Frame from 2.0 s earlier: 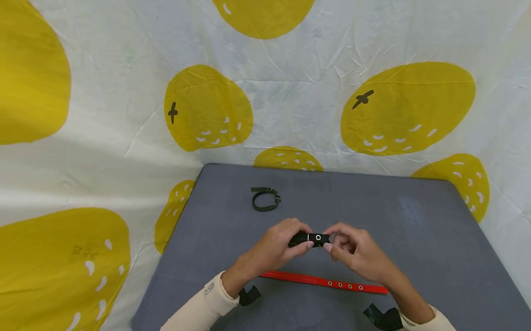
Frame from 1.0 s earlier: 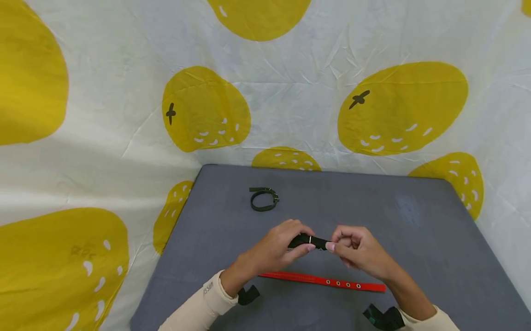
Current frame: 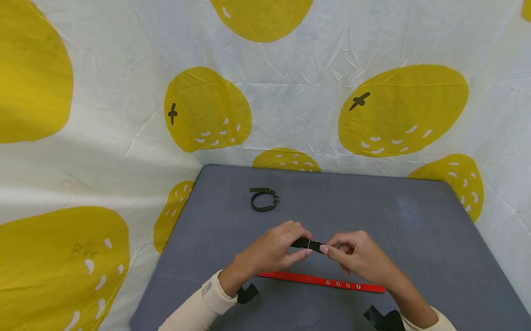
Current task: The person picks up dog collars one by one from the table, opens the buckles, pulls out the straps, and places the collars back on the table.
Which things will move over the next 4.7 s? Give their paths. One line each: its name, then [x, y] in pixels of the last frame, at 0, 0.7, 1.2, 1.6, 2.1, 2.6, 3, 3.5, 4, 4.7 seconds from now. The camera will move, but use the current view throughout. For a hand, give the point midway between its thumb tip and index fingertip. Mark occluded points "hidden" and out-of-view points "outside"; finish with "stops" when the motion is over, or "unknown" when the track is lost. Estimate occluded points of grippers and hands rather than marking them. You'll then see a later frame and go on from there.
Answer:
black dog collar: [309, 245] [307, 243] [308, 240] [312, 241] [314, 241] [315, 242] [315, 243] [316, 240] [300, 239] [300, 246]
left hand: [318, 250] [314, 247] [311, 242] [316, 243] [317, 243] [315, 243] [314, 245] [315, 245] [314, 245] [315, 240]
right hand: [329, 254] [336, 254] [329, 243] [329, 240] [325, 244] [319, 246] [323, 243] [327, 236] [326, 240] [325, 253]

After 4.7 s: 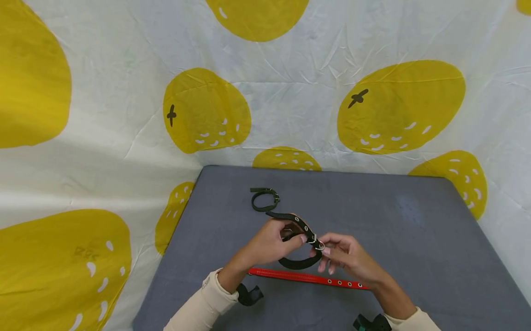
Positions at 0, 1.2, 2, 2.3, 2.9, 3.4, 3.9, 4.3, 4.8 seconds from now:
left hand: [315, 238] [322, 246] [324, 246] [323, 244] [325, 246] [323, 244] [324, 246] [325, 247] [322, 243]
right hand: [325, 251] [330, 252] [333, 250] [336, 248] [330, 248] [333, 244] [325, 245] [331, 247] [332, 244]

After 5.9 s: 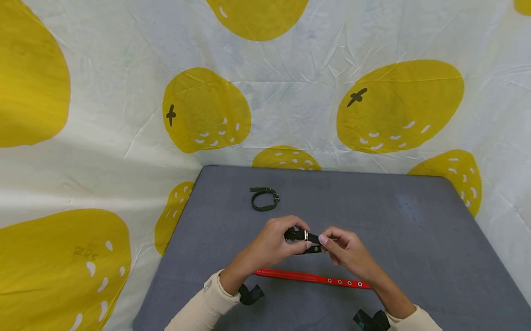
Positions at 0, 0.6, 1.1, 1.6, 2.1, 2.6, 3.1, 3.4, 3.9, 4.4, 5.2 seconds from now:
black dog collar: [305, 241] [305, 244] [307, 247] [306, 257] [306, 259] [307, 254] [312, 246] [313, 240] [313, 240] [318, 251] [313, 252]
left hand: [317, 242] [316, 242] [314, 240] [314, 240] [309, 240] [290, 226] [265, 217] [254, 218] [251, 228] [259, 242] [249, 246]
right hand: [328, 244] [322, 245] [332, 248] [336, 245] [341, 242] [353, 231] [374, 222] [381, 223] [384, 239] [392, 253] [390, 264]

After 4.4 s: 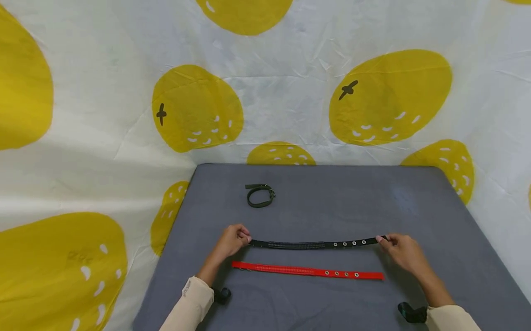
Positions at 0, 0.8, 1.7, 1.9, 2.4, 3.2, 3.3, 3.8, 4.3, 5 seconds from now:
dark green dog collar: [261, 195] [261, 195] [261, 193] [262, 193] [262, 197] [284, 201] [288, 206] [295, 228] [297, 231] [303, 233]
left hand: [255, 239] [245, 243] [263, 190] [265, 186] [260, 192] [283, 195] [287, 201] [305, 224] [309, 232] [309, 235]
right hand: [386, 245] [385, 255] [306, 197] [286, 195] [277, 198] [298, 193] [302, 199] [311, 227] [316, 234] [318, 238]

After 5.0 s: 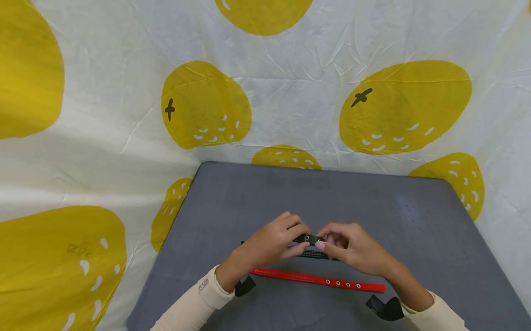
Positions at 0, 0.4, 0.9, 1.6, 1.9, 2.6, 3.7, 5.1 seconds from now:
right hand: [324, 246] [328, 248] [336, 248] [338, 248] [340, 244] [333, 246] [327, 251] [326, 236]

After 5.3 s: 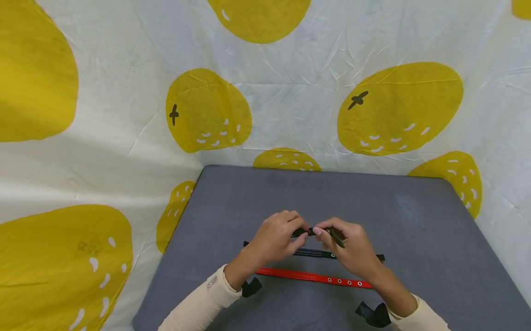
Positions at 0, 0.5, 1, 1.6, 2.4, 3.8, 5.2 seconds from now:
dark green dog collar: [312, 233] [312, 232] [312, 233] [312, 230] [313, 223] [297, 228] [301, 233]
left hand: [313, 235] [312, 233] [316, 236] [311, 233] [311, 231] [306, 225] [316, 234]
right hand: [321, 234] [318, 236] [318, 236] [323, 230] [331, 219] [318, 239] [329, 243]

